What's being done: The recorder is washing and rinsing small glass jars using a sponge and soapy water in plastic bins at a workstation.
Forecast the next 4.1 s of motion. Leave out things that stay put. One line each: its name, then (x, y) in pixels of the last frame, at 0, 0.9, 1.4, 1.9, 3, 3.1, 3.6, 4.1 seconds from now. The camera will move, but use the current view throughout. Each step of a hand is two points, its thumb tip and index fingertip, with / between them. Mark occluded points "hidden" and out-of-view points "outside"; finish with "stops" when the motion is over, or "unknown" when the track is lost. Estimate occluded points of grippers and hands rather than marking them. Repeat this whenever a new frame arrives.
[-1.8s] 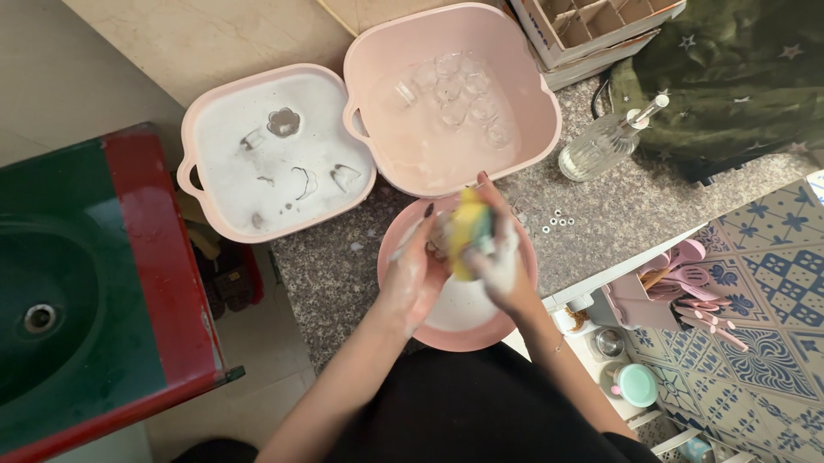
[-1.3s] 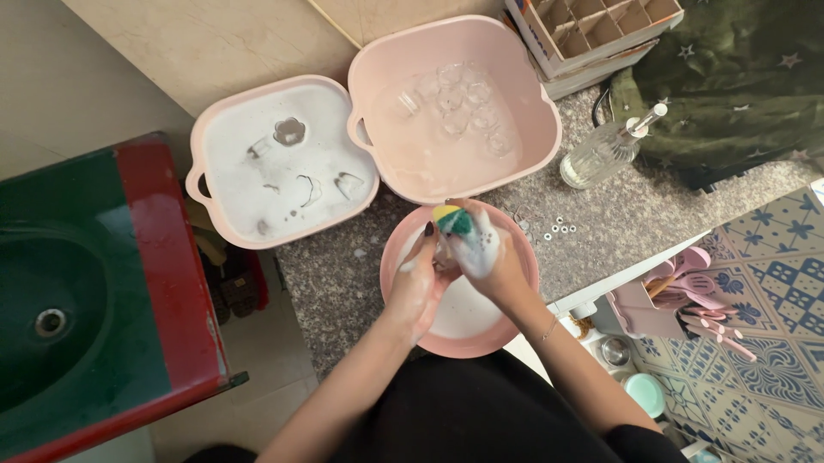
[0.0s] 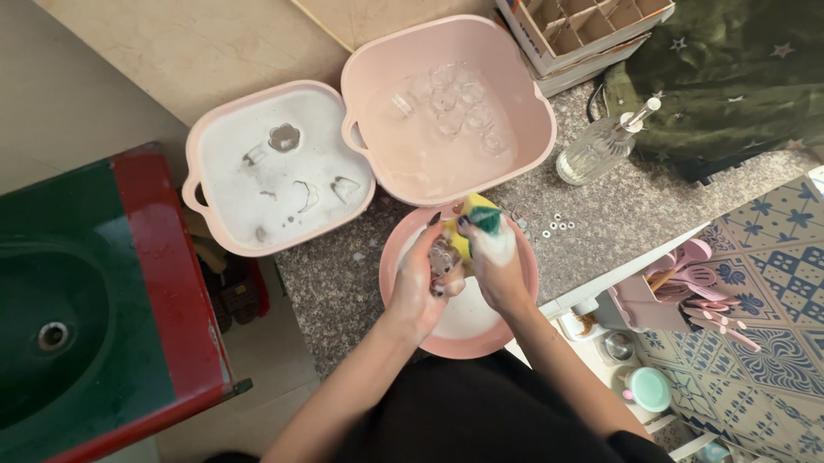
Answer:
yellow and green sponge: (474, 221) (465, 228) (471, 205) (485, 214) (462, 223) (461, 228) (461, 219) (475, 215)
left hand: (436, 223)/(454, 236) (431, 217)/(444, 226) (434, 216)/(457, 234) (419, 208)/(439, 242) (420, 189)/(430, 196) (433, 190)/(442, 196) (422, 187)/(438, 193) (411, 188)/(431, 199)
right hand: (461, 226)/(460, 212) (447, 250)/(448, 213) (452, 212)/(451, 197) (479, 213)/(470, 197) (452, 235)/(446, 208) (441, 245)/(440, 213) (440, 234)/(440, 214) (462, 218)/(455, 207)

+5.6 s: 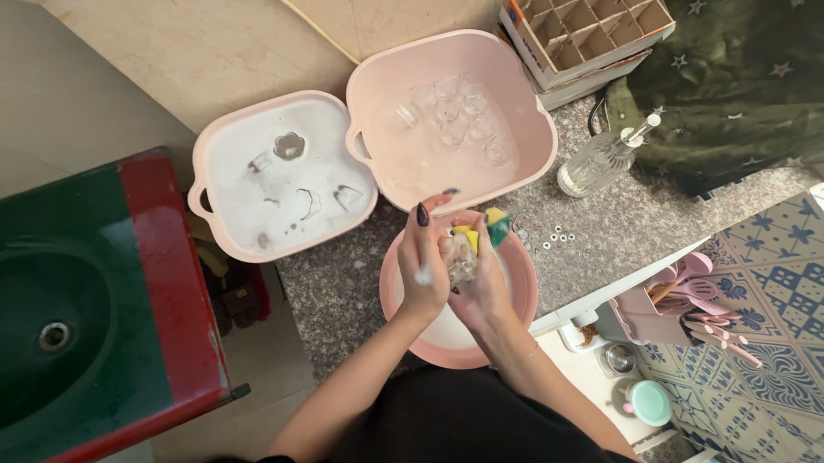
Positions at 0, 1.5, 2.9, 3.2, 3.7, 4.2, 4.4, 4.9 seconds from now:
yellow and green sponge: (485, 230) (474, 224) (446, 262) (462, 244) (467, 258) (473, 254) (476, 248) (462, 260)
small clear glass jar: (458, 258) (443, 255) (444, 240) (383, 205) (294, 153) (311, 170) stops
left hand: (419, 212)/(449, 203) (394, 203)/(429, 197) (431, 210)/(431, 229) (445, 211)/(448, 221) (333, 155)/(329, 149) (376, 132)/(374, 120) (409, 116)/(421, 108) (412, 127)/(416, 120)
right hand: (481, 222)/(457, 226) (459, 223)/(451, 220) (446, 282)/(447, 253) (457, 257)/(451, 229) (471, 255)/(469, 245) (467, 262)/(476, 245) (473, 266)/(488, 237) (466, 280)/(463, 241)

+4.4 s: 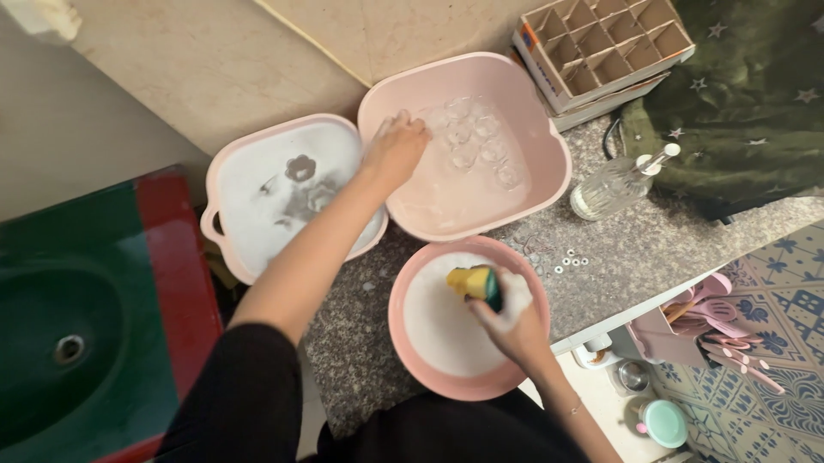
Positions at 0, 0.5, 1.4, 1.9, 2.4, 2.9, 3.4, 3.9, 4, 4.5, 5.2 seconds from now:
yellow and green sponge: (475, 284) (461, 297) (477, 277) (470, 280) (461, 296) (446, 295) (443, 301) (434, 285) (439, 299) (443, 288) (446, 284)
small clear glass jar: hidden hidden (429, 166) (436, 273) (428, 280) (420, 287) (412, 294) hidden hidden hidden hidden
left hand: (412, 147)/(424, 139) (416, 155)/(420, 148) (421, 143)/(428, 148) (430, 248)/(438, 256) (448, 280)/(440, 288) (439, 264)/(431, 266) (409, 262)/(420, 269) (403, 263)/(420, 267) (410, 267)/(417, 257) (431, 275)/(421, 257) (428, 266)/(415, 248)
right hand: (472, 303)/(488, 273) (465, 318)/(462, 277) (489, 295)/(496, 263) (463, 287)/(477, 260) (456, 311)/(460, 273) (440, 300)/(445, 279) (441, 299)/(453, 285) (450, 291)/(464, 253) (448, 303)/(448, 262) (446, 304)/(450, 274) (442, 291)/(457, 259)

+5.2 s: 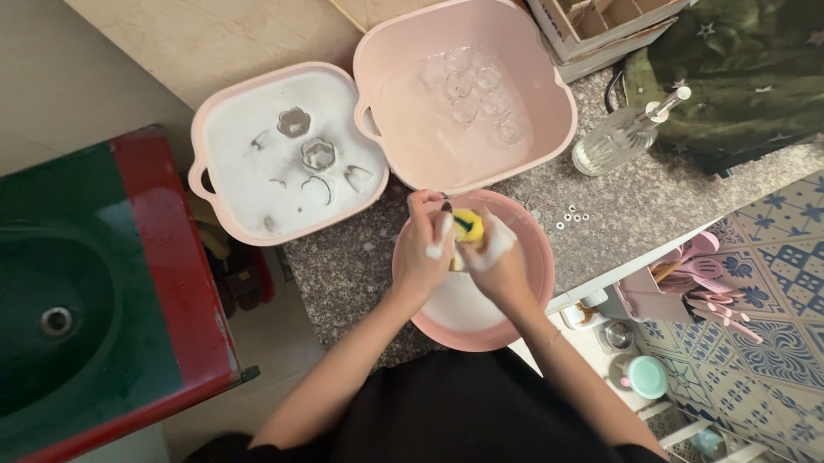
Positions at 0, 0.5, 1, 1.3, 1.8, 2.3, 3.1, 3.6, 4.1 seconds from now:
yellow and green sponge: (465, 233) (464, 234) (455, 228) (462, 227) (466, 229) (466, 244) (486, 237) (484, 240) (459, 244)
left hand: (447, 214)/(433, 197) (440, 205)/(432, 190) (440, 208)/(433, 215) (448, 216)/(441, 219) (446, 212)/(446, 213) (438, 226)/(429, 221) (472, 210)/(466, 184) (469, 224)/(479, 197) (449, 221)/(443, 230)
right hand: (461, 240)/(475, 207) (459, 237)/(460, 220) (451, 243)/(459, 211) (458, 234)/(459, 214) (453, 243)/(470, 211) (459, 252)/(457, 238) (473, 246)/(469, 229) (475, 252)/(472, 225) (462, 251)/(466, 231)

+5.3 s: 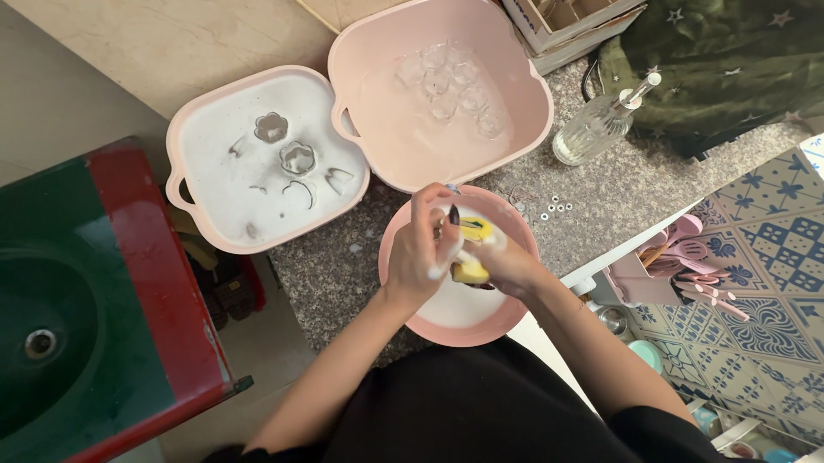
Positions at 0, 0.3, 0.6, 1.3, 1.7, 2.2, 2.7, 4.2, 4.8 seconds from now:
yellow and green sponge: (471, 247) (471, 236) (462, 232) (474, 236) (468, 257) (440, 265) (436, 262) (488, 238) (450, 255)
small clear glass jar: hidden hidden hidden (444, 233) (441, 250) (283, 160) (256, 157) (270, 163) (270, 163)
small clear glass jar: (442, 107) (442, 107) (442, 107) (442, 107) (442, 107) (442, 107) (443, 105) (422, 234) (432, 249)
left hand: (454, 221)/(444, 191) (443, 215)/(437, 200) (433, 216)/(436, 199) (466, 223)/(452, 216) (468, 255)/(449, 231) (307, 156)/(282, 141) (276, 145)/(253, 129) (397, 213)/(428, 226) (428, 213)/(422, 252)
right hand: (454, 241)/(442, 227) (453, 246)/(445, 239) (448, 245)/(447, 219) (453, 248)/(457, 232) (457, 256)/(450, 240) (440, 277)/(452, 210) (437, 125)/(442, 123) (507, 239)/(488, 207) (454, 268)/(452, 241)

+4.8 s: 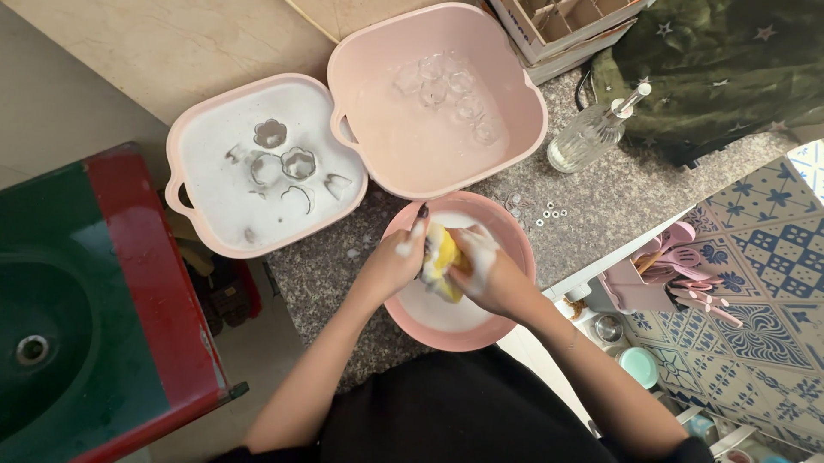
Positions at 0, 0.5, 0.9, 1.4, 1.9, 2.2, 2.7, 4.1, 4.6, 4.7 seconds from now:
yellow and green sponge: (444, 260) (438, 248) (443, 243) (454, 240) (466, 251) (463, 243) (459, 250) (469, 252) (449, 269) (450, 267)
small clear glass jar: (426, 253) (424, 251) (431, 248) (444, 240) (456, 242) hidden hidden (423, 243) stops
left hand: (423, 218)/(417, 257) (428, 214)/(427, 239) (431, 212)/(430, 245) (437, 210)/(436, 225) (450, 232)/(443, 220) (440, 224)/(435, 215) (441, 228)/(430, 222) (403, 230)/(417, 227) (410, 230)/(426, 230) (411, 226)/(424, 234)
right hand: (449, 273)/(447, 245) (436, 254)/(441, 230) (447, 250)/(444, 224) (455, 241)/(461, 210) (454, 248)/(447, 240) (457, 254)/(456, 224) (443, 260)/(453, 244) (460, 262)/(471, 242) (437, 307)/(444, 239) (439, 299)/(445, 242)

